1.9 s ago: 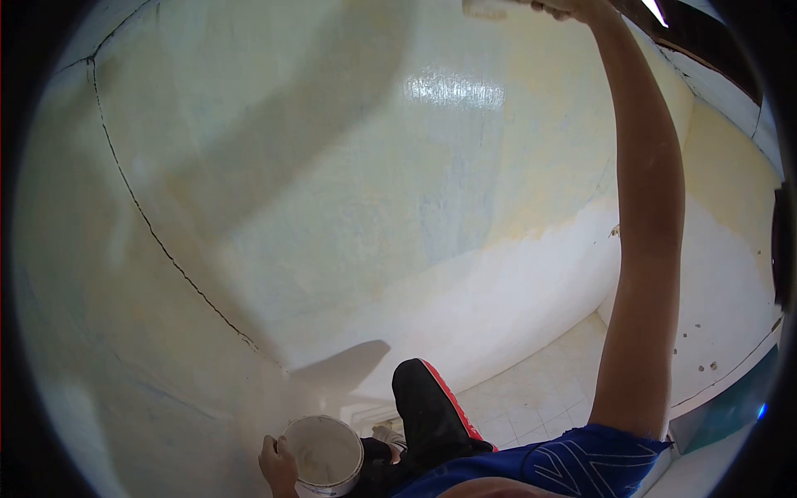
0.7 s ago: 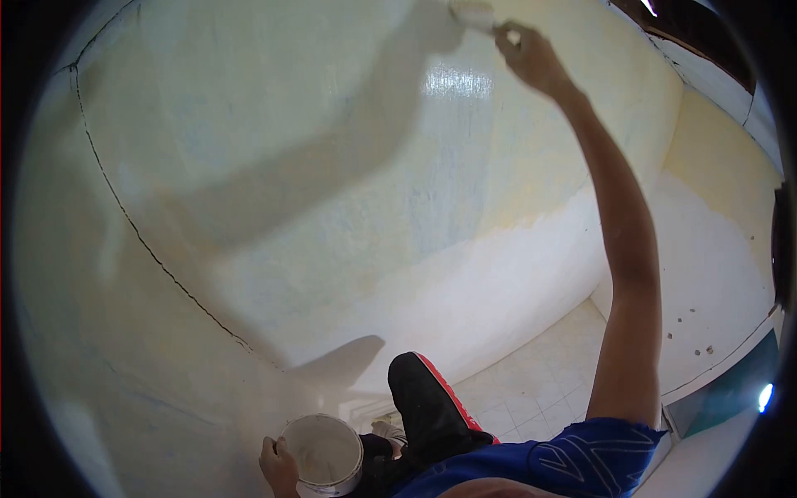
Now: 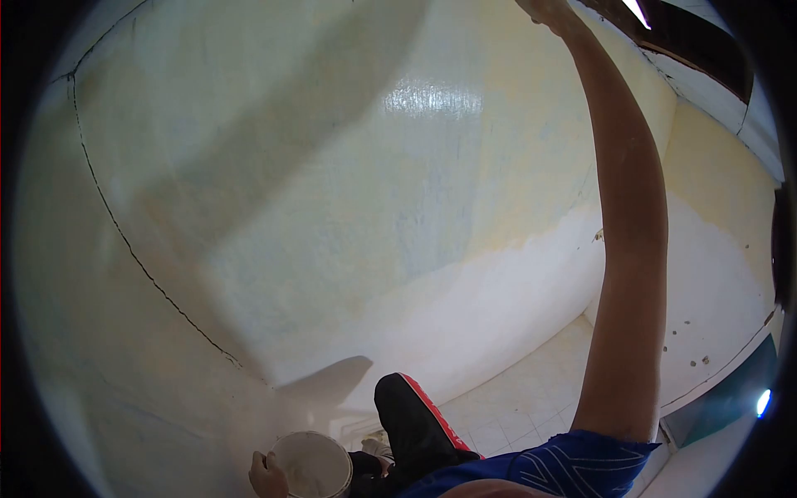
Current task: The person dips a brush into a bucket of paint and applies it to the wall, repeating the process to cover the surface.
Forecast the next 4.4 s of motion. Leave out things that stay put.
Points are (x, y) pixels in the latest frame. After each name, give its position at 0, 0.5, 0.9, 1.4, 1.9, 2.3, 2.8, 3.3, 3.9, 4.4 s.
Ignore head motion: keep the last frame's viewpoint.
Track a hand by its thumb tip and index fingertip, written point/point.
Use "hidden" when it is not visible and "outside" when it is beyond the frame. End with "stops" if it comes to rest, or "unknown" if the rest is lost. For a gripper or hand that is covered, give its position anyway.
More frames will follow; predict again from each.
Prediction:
paintbrush: (474, 135) (475, 194) (486, 142) (466, 232) (407, 353) (324, 454) (320, 482) (319, 480) (316, 458) (342, 448)
right hand: outside (502, 204)/(499, 198) (515, 144)/(505, 139) (474, 257)/(472, 245) (421, 365)/(420, 361) (354, 446)/(343, 444) (334, 476)/(329, 477) (331, 478)/(330, 477) (336, 446)/(328, 446) (369, 445)/(363, 454)

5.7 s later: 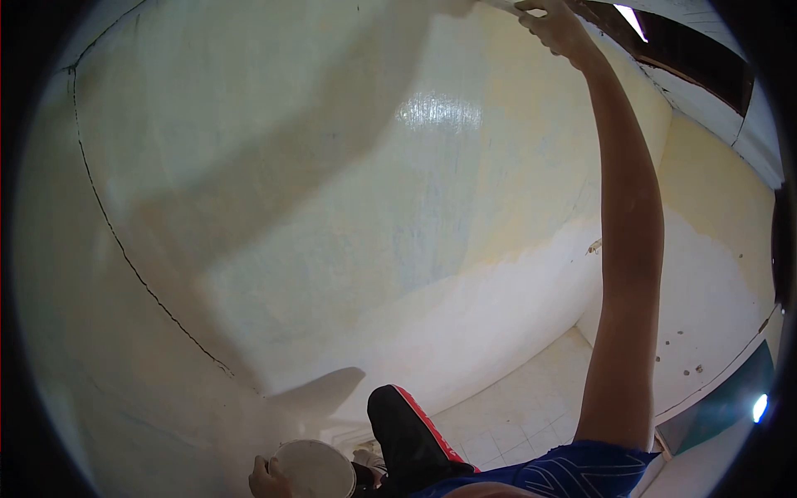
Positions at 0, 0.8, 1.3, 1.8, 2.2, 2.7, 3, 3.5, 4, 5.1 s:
paintbrush: (506, 5) (499, 132) (487, 207) (481, 224) (476, 236) (475, 237) (475, 238) (475, 246) (467, 279) (459, 308)
right hand: (523, 5)/outside (525, 10)/(526, 6) (514, 200)/(507, 193) (533, 43)/(530, 38) (494, 245)/(491, 238) (526, 106)/(525, 100) (484, 262)/(482, 249) (490, 255)/(489, 248) (474, 299)/(472, 290) (468, 318)/(468, 313)

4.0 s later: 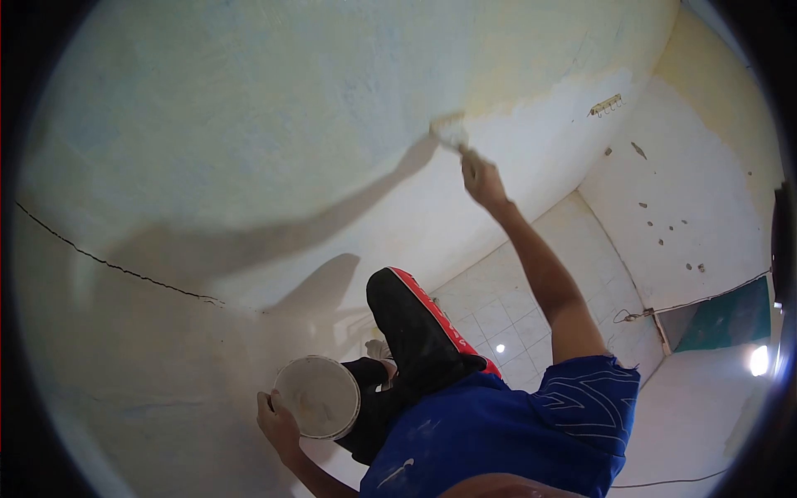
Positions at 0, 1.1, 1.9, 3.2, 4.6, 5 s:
paintbrush: (453, 136) (449, 171) (446, 185) hidden outside outside
right hand: (465, 159)/(461, 148) (461, 182)/(460, 176) (462, 181)/(460, 175) unknown

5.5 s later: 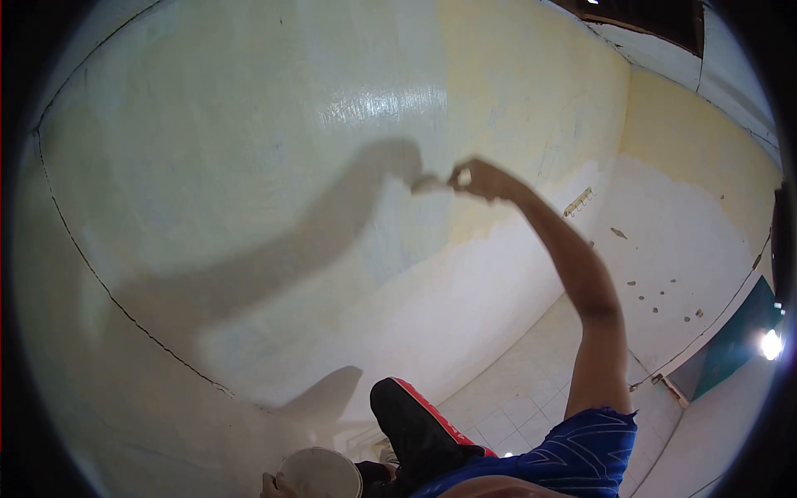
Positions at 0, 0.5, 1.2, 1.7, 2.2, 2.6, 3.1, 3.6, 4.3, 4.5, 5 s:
white paint bucket: (320, 476) (321, 471) (322, 470) (319, 466) (321, 465) (321, 470) (320, 477) (320, 489) (312, 497) outside (318, 494)
paintbrush: (433, 186) (424, 46) (426, 19) (430, 222) (424, 24) (429, 278) (421, 346) (336, 395) (326, 495) (326, 497) (333, 497)
left hand: (279, 477)/(282, 484) (282, 482)/(285, 489) (283, 476)/(284, 483) (276, 474)/(282, 478) (284, 474)/(284, 479) (280, 476)/(282, 481) (278, 482)/(279, 487) (279, 485)/(275, 478) (276, 490)/outside (276, 490)/outside (282, 483)/(284, 494)
right hand: (457, 190)/(453, 187) (442, 59)/(443, 59) (455, 32)/(452, 24) (450, 233)/(444, 225) (449, 53)/(442, 43) (444, 289)/(439, 282) (431, 362)/(430, 355) (357, 408)/(354, 402) (345, 483)/(342, 486) (343, 487)/(342, 486) (348, 490)/(344, 490)

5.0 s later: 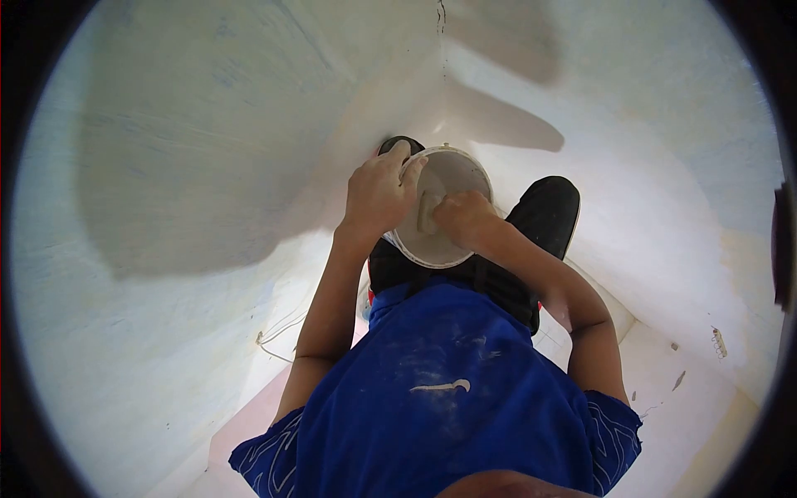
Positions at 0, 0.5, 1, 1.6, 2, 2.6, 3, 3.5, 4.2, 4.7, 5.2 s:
white paint bucket: (440, 208) (427, 203) (430, 202) (428, 203) (430, 203) (436, 194) (422, 199) (405, 203) (408, 204) (408, 205) (418, 202)
paintbrush: (428, 213) (410, 203) (409, 191) (407, 195) (415, 220) (484, 182) (487, 193) (485, 210) (628, 259) (621, 268) hidden
left hand: (422, 158)/(403, 168) (403, 157)/(389, 164) (408, 157)/(391, 167) (403, 157)/(387, 168) (401, 157)/(387, 160) (407, 145)/(396, 142) (394, 149)/(377, 149) (380, 152)/(367, 161) (385, 149)/(371, 158) (387, 150)/(373, 157) (387, 157)/(381, 156)
right hand: (451, 225)/(446, 219) (436, 219)/(432, 217) (434, 211)/(431, 204) (428, 221)/(425, 215) (434, 229)/(431, 225) (518, 210)/(504, 203) (519, 222)/(503, 216) (511, 240)/(491, 227) (616, 280)/(614, 274) (611, 285)/(611, 279) (758, 326)/(761, 318)

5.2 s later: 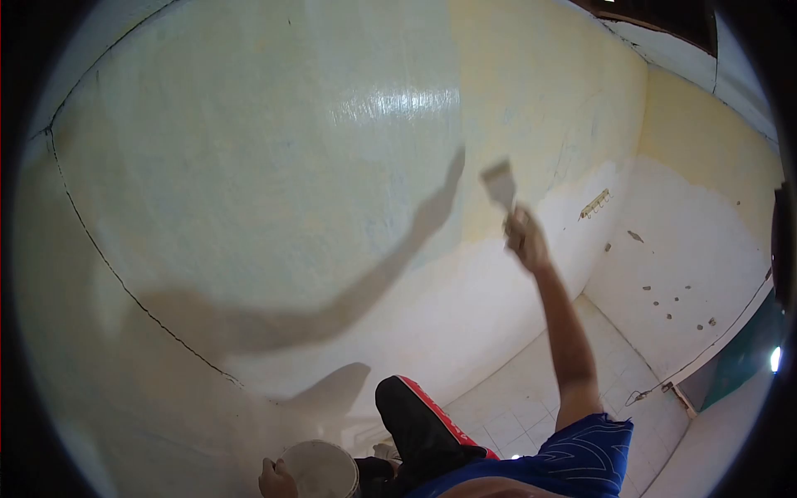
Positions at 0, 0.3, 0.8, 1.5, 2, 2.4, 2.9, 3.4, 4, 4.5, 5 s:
paintbrush: (502, 188) (494, 9) outside (472, 27) (466, 5) (477, 77) (471, 47) (468, 229) (477, 113) (471, 241) (476, 219)
right hand: (512, 220)/(510, 213) (510, 30)/(510, 21) outside (495, 42)/(493, 35) (499, 14)/(492, 9) (496, 93)/(495, 89) (498, 57)/(497, 50) (487, 236)/(484, 231) (493, 143)/(492, 136) (484, 246)/(483, 245) (486, 241)/(483, 231)

